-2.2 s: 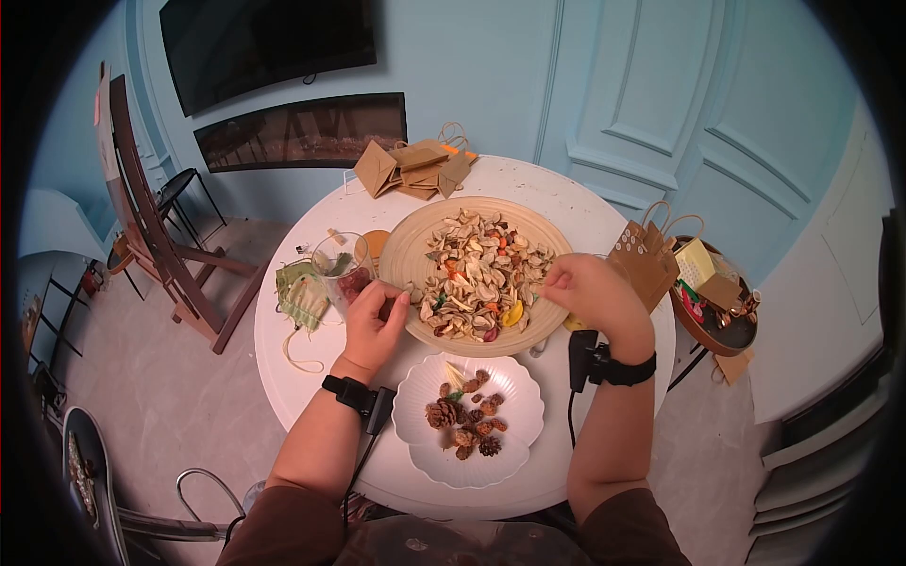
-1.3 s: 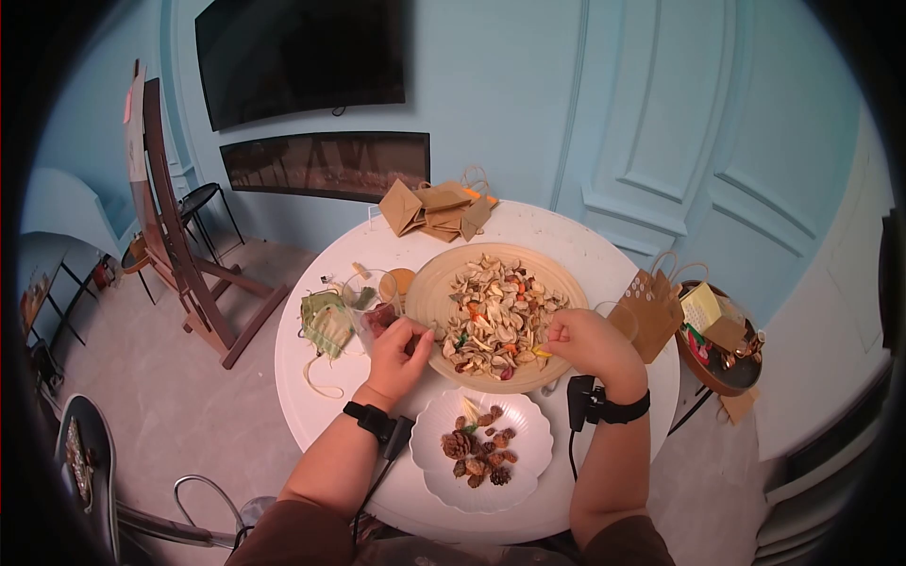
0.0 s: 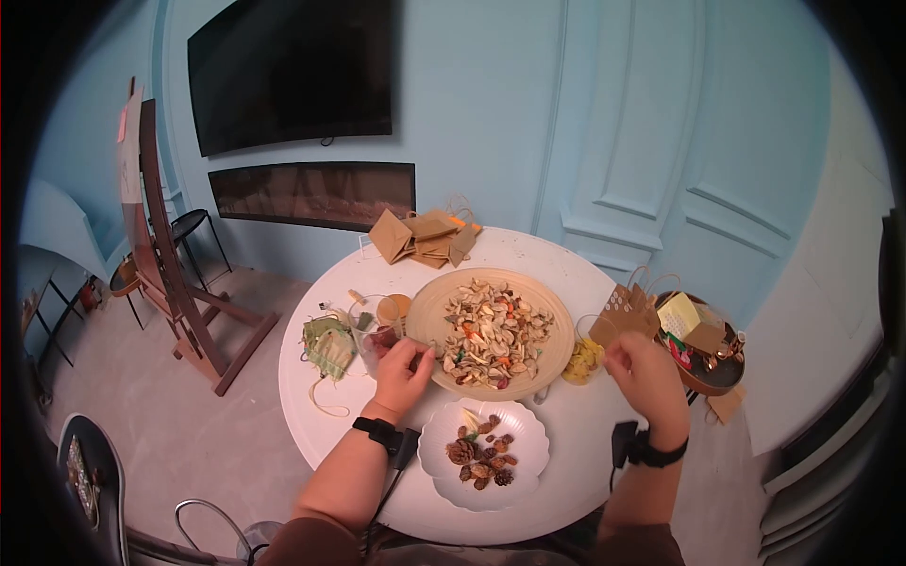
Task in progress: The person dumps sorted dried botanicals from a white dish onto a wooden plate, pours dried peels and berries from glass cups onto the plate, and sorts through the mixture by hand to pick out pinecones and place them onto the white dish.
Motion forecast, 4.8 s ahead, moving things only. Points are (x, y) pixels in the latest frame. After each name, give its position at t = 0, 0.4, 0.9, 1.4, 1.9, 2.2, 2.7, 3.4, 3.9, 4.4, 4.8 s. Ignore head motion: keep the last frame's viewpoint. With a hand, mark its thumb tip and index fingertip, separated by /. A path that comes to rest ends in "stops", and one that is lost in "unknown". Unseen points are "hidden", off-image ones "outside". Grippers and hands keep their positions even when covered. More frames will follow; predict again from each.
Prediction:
right hand: (607, 363)/(616, 362) (597, 527)/(605, 524) outside (600, 562)/(605, 565) (595, 555)/(601, 558) (591, 551)/(597, 553) (588, 557)/(594, 558) (587, 564)/(592, 565) (611, 546)/(616, 546) (614, 548)/(619, 547) (615, 555)/(621, 553)

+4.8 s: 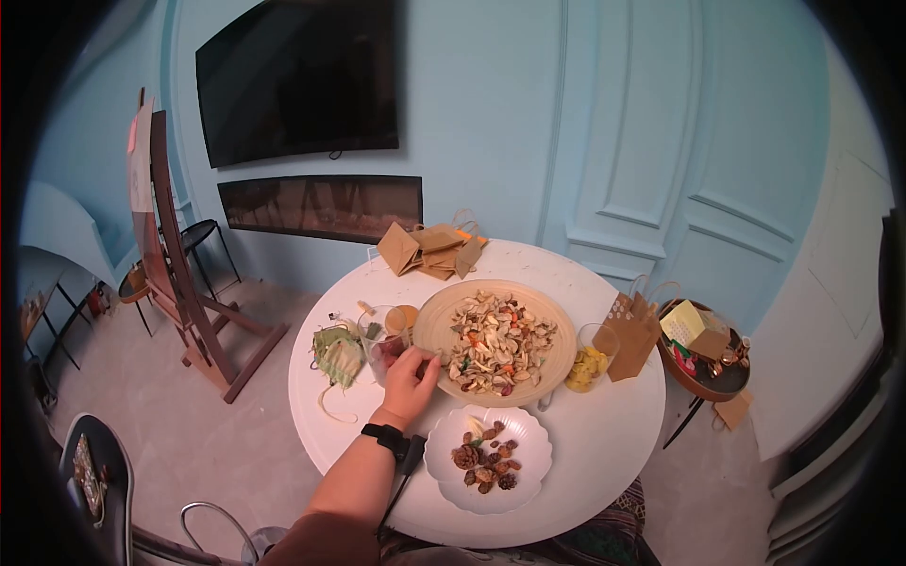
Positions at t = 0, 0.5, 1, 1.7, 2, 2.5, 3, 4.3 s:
small grey-green dried leaf: (444, 358) (443, 355) (443, 357) (442, 358) (419, 330) hidden hidden hidden
left hand: (437, 360)/(433, 362) (437, 360)/(434, 362) (438, 360)/(433, 362) (437, 360)/(434, 361) (412, 343)/(414, 333) unknown
right hand: (619, 559)/(624, 558) (618, 565)/(624, 563) outside outside outside outside outside outside

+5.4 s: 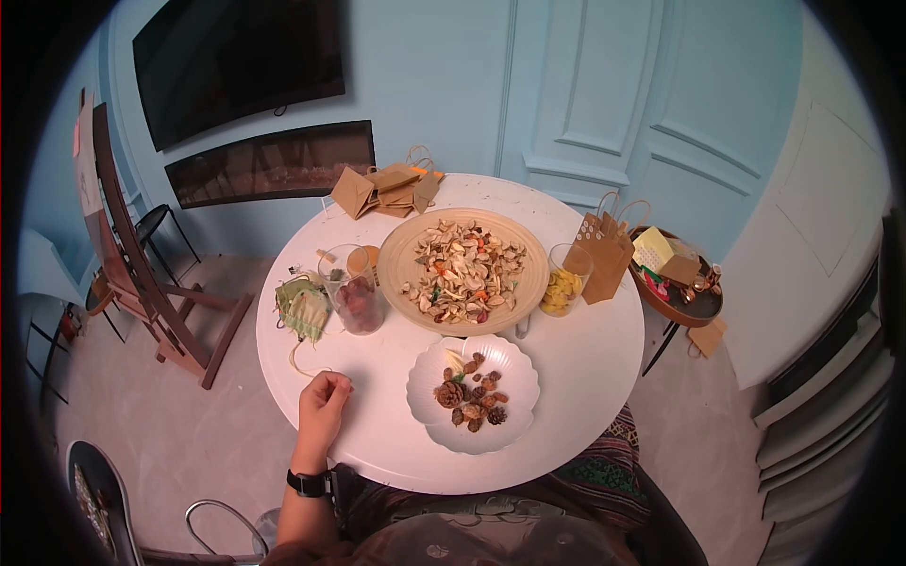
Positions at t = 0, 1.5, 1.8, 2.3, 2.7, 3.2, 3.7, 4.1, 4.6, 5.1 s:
small green bottle with dark cap: hidden hidden hidden (655, 431) (652, 432) (640, 462) hidden hidden hidden hidden
right hand: (626, 541)/(627, 531) (639, 531)/(637, 521) (652, 515)/(647, 512) (673, 399)/(648, 417) (679, 398)/(643, 402) (644, 435)/(630, 447) (614, 527)/(618, 541) (605, 505)/(612, 517) (599, 495)/(607, 507) (601, 494)/(608, 505)

